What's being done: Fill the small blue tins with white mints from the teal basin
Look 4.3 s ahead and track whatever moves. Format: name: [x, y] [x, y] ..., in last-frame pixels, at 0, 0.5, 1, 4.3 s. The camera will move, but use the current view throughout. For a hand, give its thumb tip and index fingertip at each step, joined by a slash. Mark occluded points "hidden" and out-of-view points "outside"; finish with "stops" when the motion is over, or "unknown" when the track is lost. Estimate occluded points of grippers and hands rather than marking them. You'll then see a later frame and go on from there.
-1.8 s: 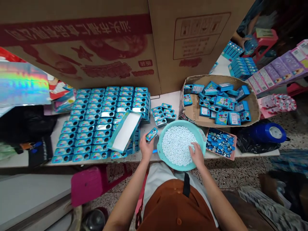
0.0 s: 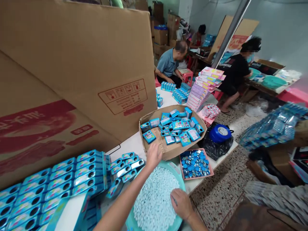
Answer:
small blue tin: hidden hidden [168, 148] outside
left hand: [161, 150]/[161, 143] [163, 133]/[165, 130] [168, 155]/[164, 147] outside/[131, 211]

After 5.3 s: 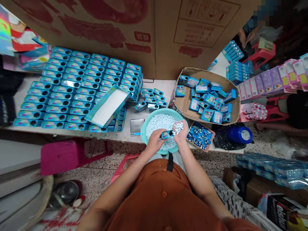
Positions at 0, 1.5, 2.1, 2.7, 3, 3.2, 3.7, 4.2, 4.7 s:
small blue tin: [167, 135] [168, 135] [170, 138] [168, 137] [171, 138] [167, 138] [158, 137] [154, 137] [148, 138]
handful of white mints: [178, 128] [179, 131] [176, 135] [174, 134] [175, 135] hidden hidden hidden hidden
left hand: [166, 138]/[167, 131] [172, 139]/[171, 132] [172, 140]/[172, 133] [172, 140]/[169, 133] [173, 140]/[170, 133] [170, 139]/[168, 133] [161, 140]/[157, 132] [158, 140]/[152, 134] [151, 142]/[145, 135]
right hand: [183, 119]/[179, 123] [185, 123]/[179, 127] [186, 126]/[177, 129] [183, 126]/[174, 130] [186, 126]/[176, 129] [180, 124]/[172, 127] [170, 124]/[169, 124] [162, 130]/[166, 126] [158, 133]/[160, 135]

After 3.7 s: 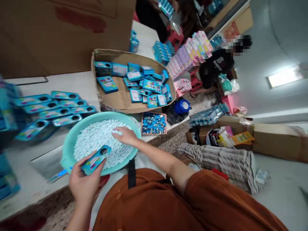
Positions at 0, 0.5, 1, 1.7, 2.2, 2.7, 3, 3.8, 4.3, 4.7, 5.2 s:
small blue tin: [96, 160] [90, 164] [75, 174] [93, 171] [98, 168] [95, 168] [99, 167] [106, 161] [103, 155] [76, 162] [30, 159]
handful of white mints: hidden hidden hidden [112, 145] [110, 150] [108, 153] [108, 153] [112, 151] hidden hidden hidden
left hand: [105, 159]/[91, 154] [98, 164]/[83, 163] [87, 174]/[70, 172] [97, 173]/[93, 163] [105, 169]/[98, 160] [107, 167]/[100, 158] [108, 164]/[101, 157] [114, 159]/[108, 152] [105, 158]/[104, 148] [82, 164]/[74, 155] [40, 160]/[26, 156]
right hand: [112, 132]/[112, 132] [108, 143]/[112, 136] [103, 150]/[108, 150] [116, 131]/[111, 140] [114, 135]/[108, 146] [111, 140]/[106, 148] [112, 138]/[108, 146] [117, 133]/[115, 141] [122, 134]/[120, 132] [125, 138]/[124, 137] [123, 140]/[123, 140]

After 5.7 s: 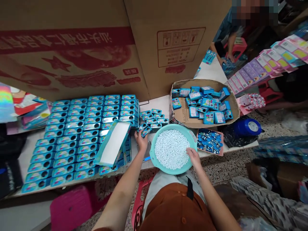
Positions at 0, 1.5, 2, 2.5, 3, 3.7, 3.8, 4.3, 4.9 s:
small blue tin: hidden [202, 110] [164, 154] [156, 168] [161, 161] [176, 160] [177, 160] [178, 159] [179, 157]
left hand: [148, 134]/[144, 130] [198, 112]/[202, 107] [167, 156]/[160, 152] [157, 171]/[152, 166] [163, 164]/[157, 160] [175, 164]/[174, 156] [176, 164]/[175, 155] [177, 163]/[178, 154] [181, 160]/[179, 151]

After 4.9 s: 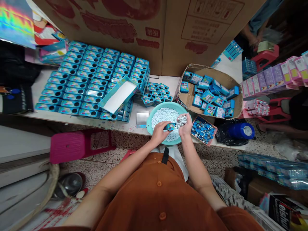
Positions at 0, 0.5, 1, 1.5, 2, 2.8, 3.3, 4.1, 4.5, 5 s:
small blue tin: [170, 127] [172, 126] [173, 126] [174, 126] [172, 127] [158, 130] [158, 129] [164, 129] stops
left hand: [172, 130]/[172, 123] [172, 130]/[172, 122] [173, 129]/[172, 122] [174, 130]/[173, 122] [174, 131]/[172, 124] [159, 133]/[158, 126] [159, 132]/[158, 125] [164, 133]/[164, 126] stops
right hand: [188, 113]/[184, 117] [189, 112]/[185, 117] [190, 113]/[184, 117] [190, 113]/[185, 118] [190, 114]/[185, 117] [165, 127]/[166, 124] [174, 119]/[173, 123] [179, 116]/[174, 122] [178, 116]/[172, 121] [180, 117]/[170, 121]

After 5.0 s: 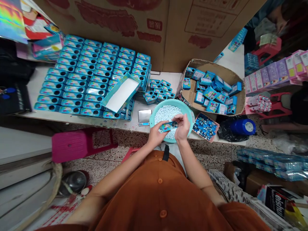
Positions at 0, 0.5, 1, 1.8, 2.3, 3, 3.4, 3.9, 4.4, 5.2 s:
small blue tin: [168, 126] [165, 126] [144, 108] [153, 102] stops
small blue tin: hidden hidden hidden hidden [214, 105] [200, 100] [161, 131] [163, 133] [161, 129] [171, 128]
left hand: [170, 130]/[169, 122] [166, 129]/[164, 123] [145, 110]/[143, 106] [168, 105]/[165, 98] [215, 106]/[212, 100] [199, 104]/[193, 98] [162, 129]/[156, 126] [163, 131]/[161, 129] [163, 132]/[159, 126] [172, 131]/[172, 125]
right hand: [186, 115]/[176, 119] [188, 116]/[180, 118] [188, 122]/[181, 125] [181, 125]/[178, 129] [175, 128]/[176, 129] [178, 127]/[177, 129] [169, 114]/[168, 110] [164, 121]/[163, 122] [167, 120]/[166, 124] [189, 112]/[186, 118]

